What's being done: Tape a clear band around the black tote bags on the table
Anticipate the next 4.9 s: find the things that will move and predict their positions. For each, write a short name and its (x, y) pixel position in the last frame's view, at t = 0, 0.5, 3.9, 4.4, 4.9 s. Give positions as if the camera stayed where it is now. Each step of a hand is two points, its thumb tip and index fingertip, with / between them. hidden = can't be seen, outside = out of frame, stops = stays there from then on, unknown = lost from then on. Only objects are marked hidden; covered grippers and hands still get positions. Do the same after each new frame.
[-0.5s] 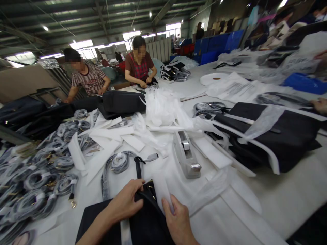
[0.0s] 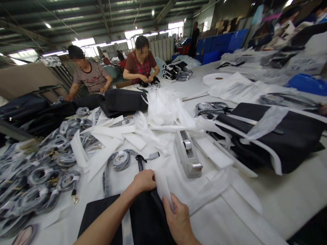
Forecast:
black tote bag: (134, 223) (127, 223) (131, 201) hidden hidden
white foam strip: (104, 157) (104, 157) (105, 152) (66, 150) outside
left hand: (155, 178)/(156, 177) (139, 175)/(143, 181) (101, 162)/(98, 156) (67, 172)/(70, 170) outside

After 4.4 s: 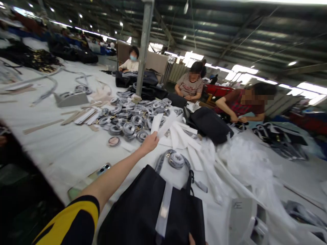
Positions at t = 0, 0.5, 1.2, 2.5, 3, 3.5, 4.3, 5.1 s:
black tote bag: hidden hidden (146, 198) (150, 203) (151, 212) (154, 221) (154, 234) (154, 234)
white foam strip: (166, 127) (95, 185) (115, 169) (121, 182) (118, 188) hidden hidden hidden
clear plastic band: (81, 178) (81, 178) (81, 178) (81, 178) (81, 178) (81, 178) (81, 178) outside
left hand: (158, 140)/(157, 138) (93, 195)/(100, 187) (111, 195)/(112, 196) (117, 214)/(118, 202) (116, 204)/(118, 205) (114, 204)/(120, 200) (123, 232)/(134, 213) outside

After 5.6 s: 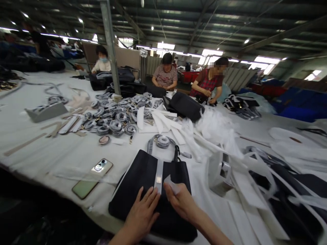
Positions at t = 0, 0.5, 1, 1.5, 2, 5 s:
clear plastic band: (174, 186) (181, 198) (181, 196) (166, 187) (156, 183) (172, 202)
left hand: (156, 210)/(162, 194) (157, 211)/(162, 193) (110, 177)/(109, 177) (115, 160)/(118, 158) (157, 177)/(159, 169) unknown
right hand: (166, 184)/(170, 197) (155, 180)/(157, 191) (155, 182)/(157, 191) (156, 182)/(158, 191) (163, 182)/(161, 192) (163, 180)/(161, 188)

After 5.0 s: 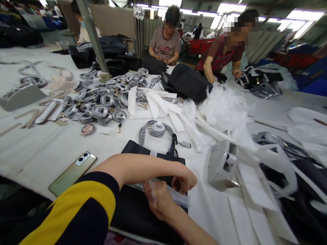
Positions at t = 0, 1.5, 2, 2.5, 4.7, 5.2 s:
clear plastic band: (166, 191) (144, 186) (144, 185) (143, 184) hidden hidden
right hand: (147, 183)/(145, 192) (152, 186)/(150, 187) (136, 200)/(131, 184) (135, 200)/(131, 182) unknown

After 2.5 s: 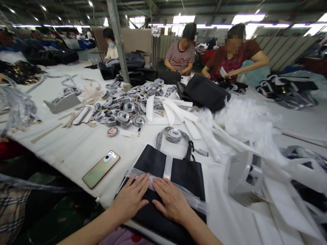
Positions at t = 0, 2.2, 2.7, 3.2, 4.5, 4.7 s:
clear plastic band: (163, 186) hidden hidden (158, 189) (173, 191) (172, 190)
left hand: (148, 196)/(153, 181) (305, 214)/(292, 212) (284, 220)/(265, 228) (262, 219)/(253, 223) (161, 181)/(153, 184) (157, 182)/(147, 182)

